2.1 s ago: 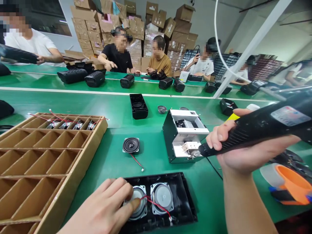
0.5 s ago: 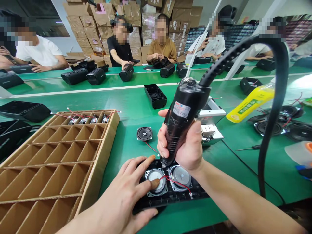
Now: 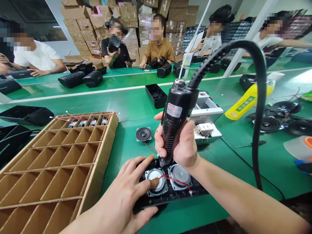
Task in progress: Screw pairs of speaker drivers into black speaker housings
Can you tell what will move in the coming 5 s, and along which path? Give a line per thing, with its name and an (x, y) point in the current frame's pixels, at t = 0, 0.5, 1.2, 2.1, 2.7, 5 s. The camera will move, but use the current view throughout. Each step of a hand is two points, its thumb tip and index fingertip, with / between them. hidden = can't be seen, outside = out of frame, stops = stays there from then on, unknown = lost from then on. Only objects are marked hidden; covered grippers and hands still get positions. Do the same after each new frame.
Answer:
black electric screwdriver: (174, 120) (180, 116) (185, 116) (183, 116) (173, 129) hidden
left hand: (150, 203)/(159, 188) (149, 203)/(160, 186) (150, 205)/(160, 188) (152, 206)/(159, 187) (150, 203)/(160, 183) (138, 232)/(151, 185)
right hand: (191, 120)/(155, 119) (196, 114)/(162, 110) (203, 111)/(168, 109) (202, 116)/(164, 111) (189, 138)/(153, 134) unknown

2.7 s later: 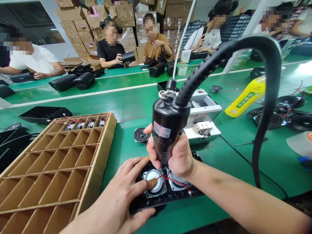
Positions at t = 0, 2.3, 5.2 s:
black electric screwdriver: (166, 130) hidden (288, 82)
left hand: (148, 205)/(158, 185) outside/(149, 187) (161, 177)/(174, 177)

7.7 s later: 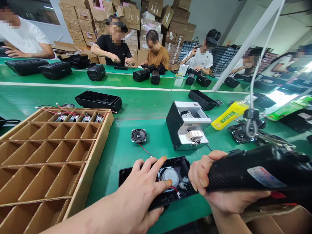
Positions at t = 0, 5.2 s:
black electric screwdriver: (249, 172) (202, 203)
left hand: (162, 214)/(173, 185) (155, 217)/(168, 181)
right hand: (308, 215)/(212, 157) (193, 180)/(188, 207)

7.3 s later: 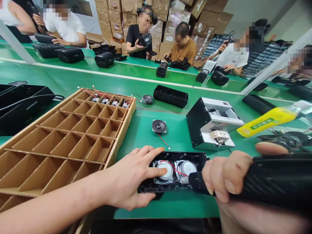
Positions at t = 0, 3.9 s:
black electric screwdriver: (266, 181) (203, 176)
left hand: (149, 197)/(166, 175) (146, 205)/(163, 174)
right hand: (302, 186)/(264, 150) (212, 162)/(194, 165)

